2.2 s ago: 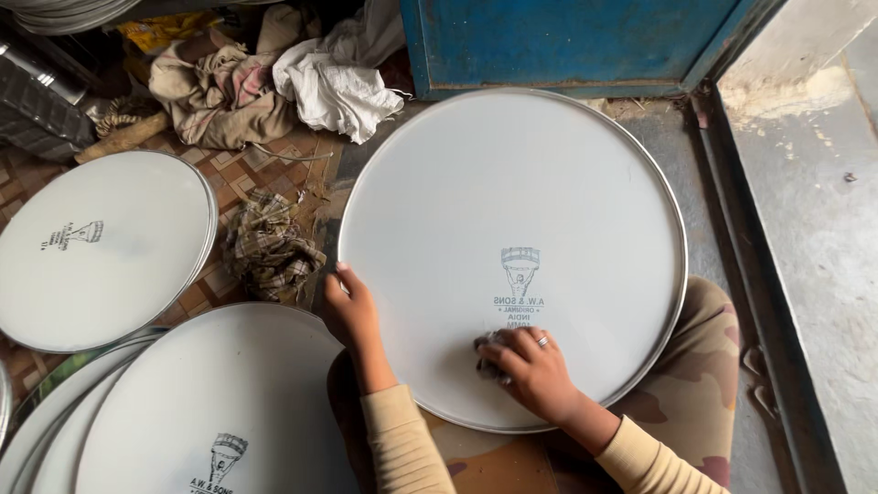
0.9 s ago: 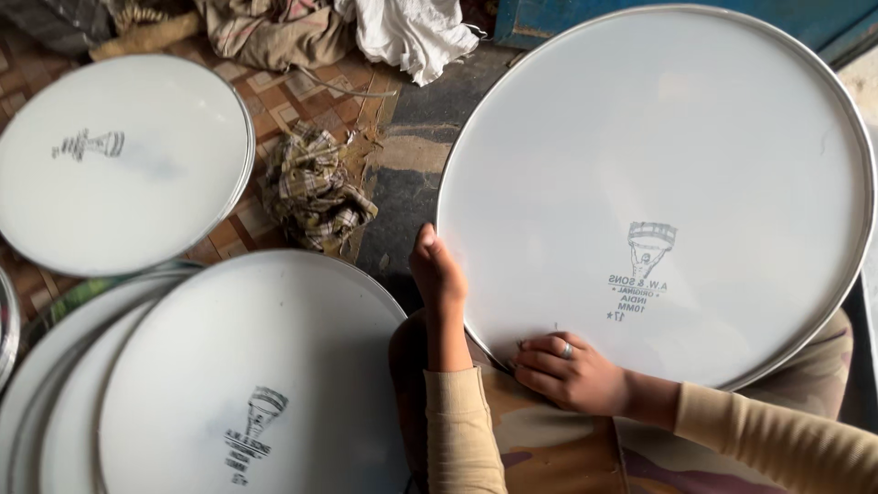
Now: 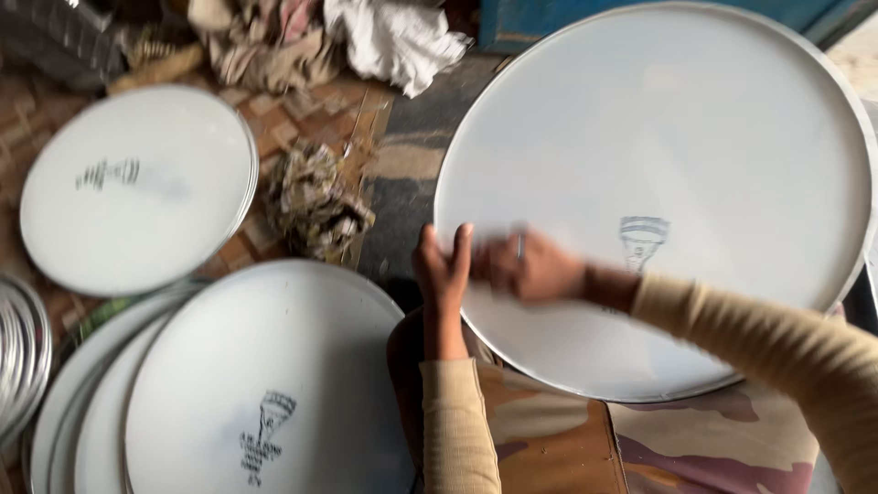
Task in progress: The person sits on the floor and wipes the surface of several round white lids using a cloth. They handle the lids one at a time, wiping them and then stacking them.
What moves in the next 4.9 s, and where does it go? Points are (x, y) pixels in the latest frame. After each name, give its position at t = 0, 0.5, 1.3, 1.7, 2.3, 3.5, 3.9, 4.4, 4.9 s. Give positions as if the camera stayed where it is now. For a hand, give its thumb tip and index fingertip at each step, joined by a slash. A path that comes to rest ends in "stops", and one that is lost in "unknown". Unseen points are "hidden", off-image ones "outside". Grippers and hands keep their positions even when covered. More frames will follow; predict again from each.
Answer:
round white lid with printed logo: (654, 202) (646, 209) (647, 200) (647, 219) (644, 198) (606, 220) (605, 216) (621, 212) (620, 202)
small dark wiping cloth: (480, 263) (482, 335) (536, 289) (552, 272) (717, 137) (754, 254) (768, 260) (717, 310) (700, 359)
left hand: (465, 227)/(447, 238) (451, 230)/(440, 250) (466, 235)/(446, 259) (484, 241)/(447, 255) (484, 249)/(443, 259) (465, 245)/(431, 259) (463, 251)/(427, 263) (465, 250)/(429, 260) (473, 248)/(439, 257)
right hand: (504, 266)/(484, 254) (502, 341)/(475, 330) (572, 289)/(539, 277) (579, 286)/(549, 266) (696, 181)/(695, 144) (747, 277)/(739, 246) (774, 299)/(755, 270) (740, 343)/(706, 311) (716, 380)/(692, 355)

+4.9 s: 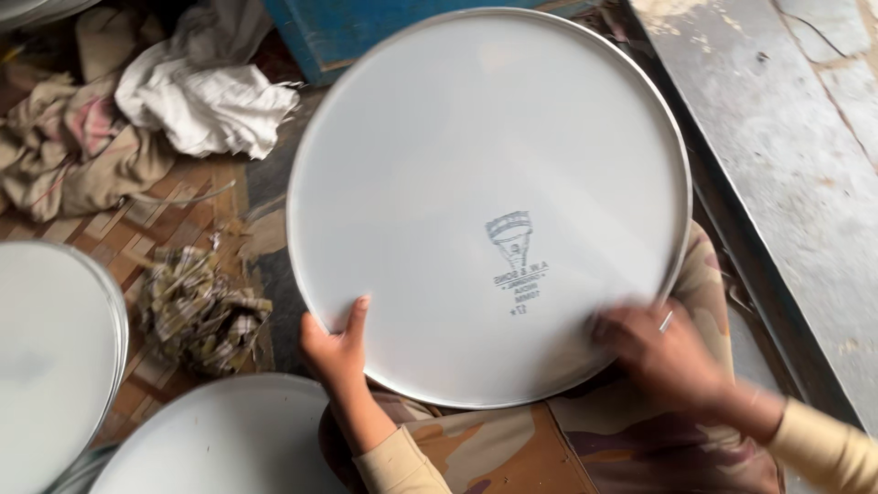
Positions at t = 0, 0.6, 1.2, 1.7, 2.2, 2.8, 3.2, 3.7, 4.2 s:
round white lid with printed logo: (488, 207) (491, 215) (474, 218) (486, 212) (494, 219) (483, 231) (485, 231) (479, 219) (465, 206)
small dark wiping cloth: (601, 328) (513, 390) (372, 161) (403, 67) (506, 48) (485, 201) (483, 368) (470, 414) (423, 334)
left hand: (366, 299)/(339, 318) (355, 299)/(338, 320) (304, 318)/(324, 336) (317, 321)/(324, 349) (336, 296)/(331, 327) (318, 317)/(334, 336) (341, 306)/(342, 328) (339, 302)/(339, 329) (336, 304)/(333, 332)
right hand: (620, 342)/(593, 327) (529, 410)/(503, 402) (397, 195)/(369, 184) (421, 109)/(385, 98) (508, 87)/(482, 92) (515, 225)/(494, 219) (508, 377)/(481, 369) (490, 351)/(462, 340) (442, 305)/(420, 294)

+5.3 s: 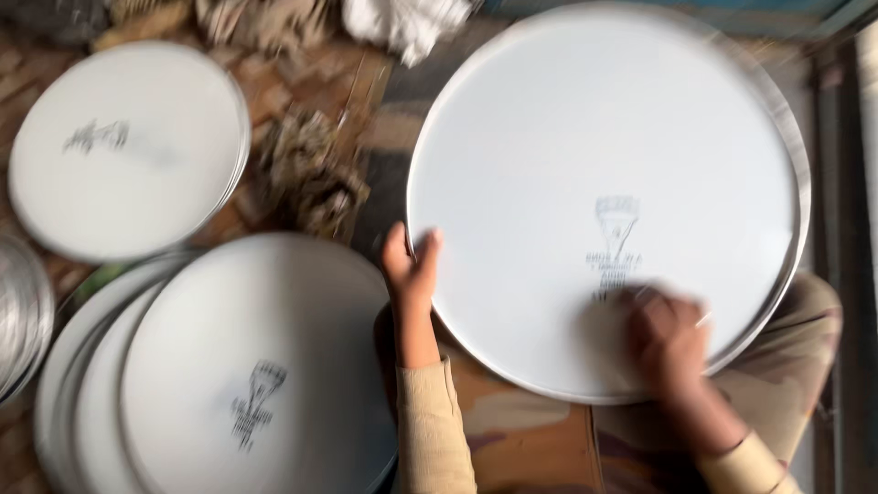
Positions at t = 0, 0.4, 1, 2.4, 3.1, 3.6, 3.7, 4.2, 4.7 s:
round white lid with printed logo: (608, 203) (106, 159) (131, 234) (99, 202) stops
round white lid with printed logo: (261, 377) (261, 377) (261, 377) (250, 442) (64, 385) (694, 218) (681, 216) (641, 202) (622, 199)
small dark wiping cloth: (637, 307) (552, 345) (541, 340) (542, 306) (599, 298) (536, 367) (526, 370) (489, 245) (539, 87)
left hand: (434, 244)/(426, 239) (55, 328)/(49, 327) (200, 314)/(186, 304) outside (90, 489)/(95, 488) (403, 257)/(395, 259) (412, 261)/(410, 261) (419, 273)/(415, 250) (429, 269)/(422, 259)
right hand: (637, 327)/(626, 311) (554, 355)/(544, 336) (548, 349)/(534, 331) (538, 310)/(533, 296) (600, 299)/(599, 284) (578, 385)/(552, 379) (553, 386)/(523, 376) (518, 261)/(493, 243) (519, 119)/(517, 90)

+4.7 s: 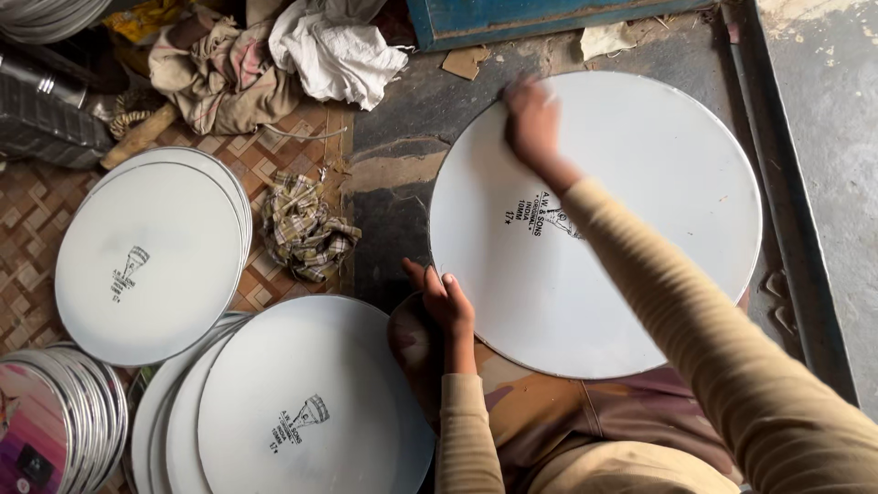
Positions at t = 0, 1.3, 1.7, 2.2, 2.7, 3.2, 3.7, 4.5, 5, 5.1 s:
round white lid with printed logo: (594, 225) (577, 225) (590, 244) (592, 245) (592, 248) (599, 238) (596, 237) (599, 237) (604, 230) (609, 230)
small dark wiping cloth: (516, 96) (735, 127) (782, 241) (606, 346) (570, 352) (622, 94) (476, 255) (599, 325) (527, 322) (486, 298)
left hand: (446, 278)/(437, 268) (450, 265)/(436, 272) (458, 259)/(444, 271) (465, 256)/(446, 264) (457, 259)/(447, 268) (446, 264)/(443, 261) (439, 268)/(432, 251) (459, 256)/(443, 257) (461, 265)/(445, 246) (454, 267)/(450, 247)
right hand: (503, 127)/(496, 101) (724, 170)/(708, 147) (792, 252)/(798, 226) (631, 360)/(603, 336) (594, 368)/(565, 357) (604, 119)/(602, 101) (506, 273)/(481, 262) (623, 350)/(598, 332) (555, 349)/(521, 335) (512, 322)/(482, 306)

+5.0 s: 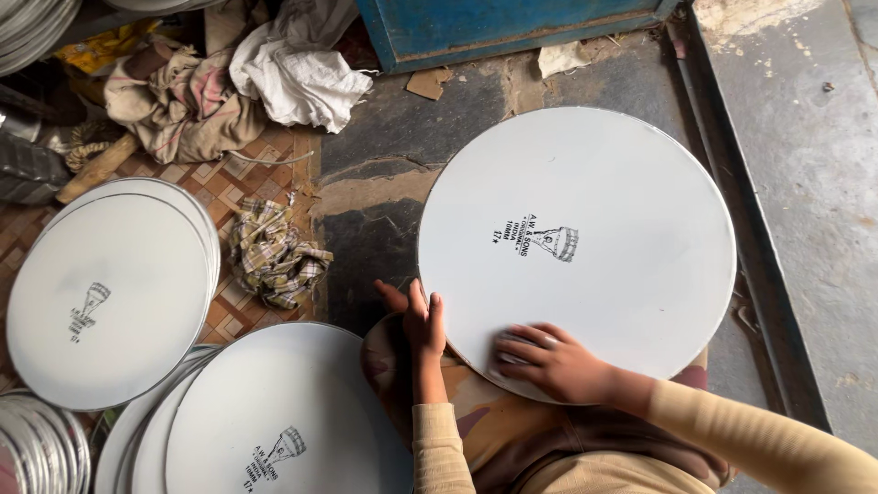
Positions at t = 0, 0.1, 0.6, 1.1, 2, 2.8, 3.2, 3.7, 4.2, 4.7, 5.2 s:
round white lid with printed logo: (576, 255) (581, 254) (584, 260) (568, 264) (586, 255) (568, 254) (569, 264) (491, 209) (600, 213) (595, 231) (525, 211)
small dark wiping cloth: (505, 351) (464, 329) (454, 169) (652, 167) (447, 304) (545, 327) (492, 279) (563, 298) (653, 308) (749, 322) (610, 276)
left hand: (437, 296)/(422, 276) (431, 298)/(428, 277) (455, 286)/(434, 284) (443, 282)/(431, 285) (422, 291)/(426, 274) (446, 282)/(421, 287) (448, 288)/(424, 292) (394, 332)/(367, 294) (626, 390)/(630, 381) (434, 316)/(401, 303) (384, 312)/(398, 321)
right hand: (534, 377)/(499, 365) (490, 352)/(459, 338) (460, 188)/(449, 169) (653, 177)/(656, 159) (462, 337)/(442, 320) (589, 326)/(567, 307) (533, 289)/(515, 268) (579, 325)/(570, 304) (676, 308)/(651, 290) (728, 313)/(707, 277) (607, 293)/(608, 269)

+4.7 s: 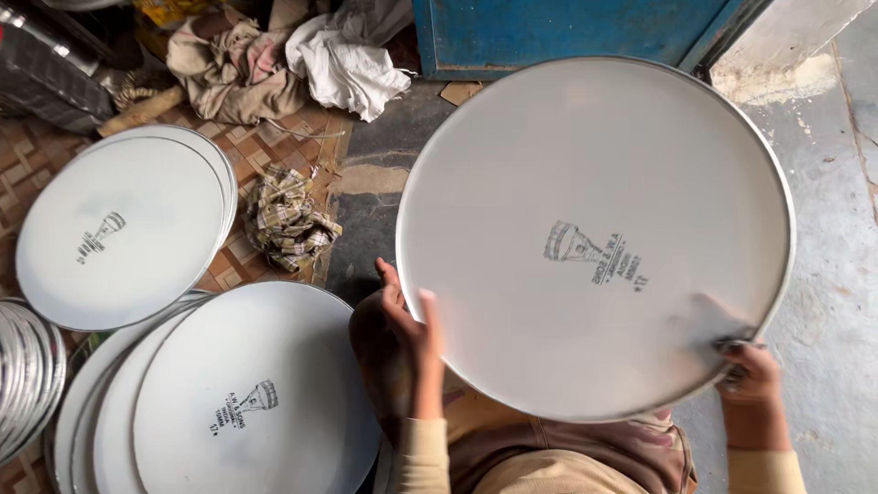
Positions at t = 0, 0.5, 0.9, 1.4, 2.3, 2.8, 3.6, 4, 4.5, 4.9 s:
round white lid with printed logo: (594, 239) (532, 216) (538, 221) (537, 226) (531, 234) (535, 232) (529, 229) (529, 227) stops
small dark wiping cloth: (730, 349) (603, 288) (471, 242) (410, 298) (521, 100) (532, 344) (524, 98) (578, 324) (387, 237) (500, 319)
left hand: (430, 294)/(401, 280) (384, 288)/(394, 301) (387, 288)/(396, 300) (383, 308)/(394, 292) (378, 302)/(400, 299) (390, 289)/(396, 288) (394, 290)/(396, 287) (388, 292)/(393, 288) (376, 302)/(396, 302) (395, 291)/(397, 299)
right hand: (711, 336)/(695, 301) (598, 304)/(602, 279) (486, 256)/(467, 237) (427, 331)/(412, 313) (522, 119)/(517, 101) (556, 368)/(526, 339) (535, 118)/(524, 76) (592, 340)/(576, 306) (395, 260)/(378, 222) (518, 330)/(500, 317)

